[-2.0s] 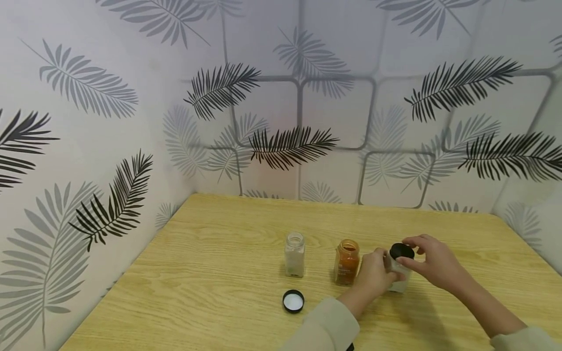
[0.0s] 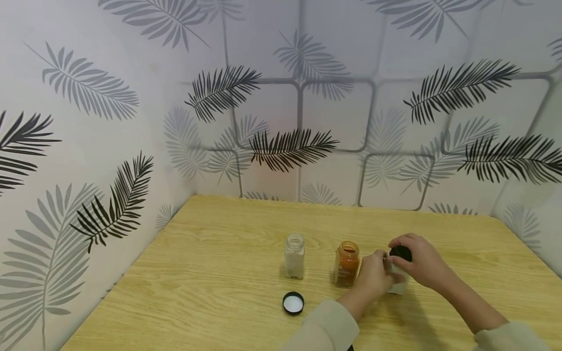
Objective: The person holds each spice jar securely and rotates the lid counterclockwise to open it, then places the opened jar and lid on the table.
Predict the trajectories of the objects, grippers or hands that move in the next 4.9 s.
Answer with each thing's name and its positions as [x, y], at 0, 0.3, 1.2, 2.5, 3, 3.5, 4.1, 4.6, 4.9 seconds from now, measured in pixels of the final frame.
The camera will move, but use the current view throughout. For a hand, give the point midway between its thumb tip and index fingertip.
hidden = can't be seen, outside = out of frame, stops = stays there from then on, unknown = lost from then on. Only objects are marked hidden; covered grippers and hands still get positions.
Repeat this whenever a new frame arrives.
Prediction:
black jar lid: [400, 253] [401, 255] [402, 254] [401, 252] [405, 247] [415, 249] [426, 266] [424, 295] [415, 307]
right hand: [381, 248] [381, 248] [383, 246] [384, 247] [387, 240] [396, 241] [407, 258] [408, 286] [401, 296]

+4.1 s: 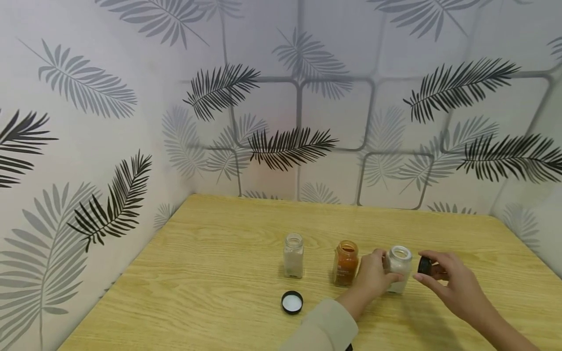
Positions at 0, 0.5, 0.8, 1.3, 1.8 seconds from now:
black jar lid: [425, 265] [423, 294] [414, 306] [405, 314] [401, 319]
right hand: [406, 257] [407, 285] [399, 295] [392, 303] [389, 306]

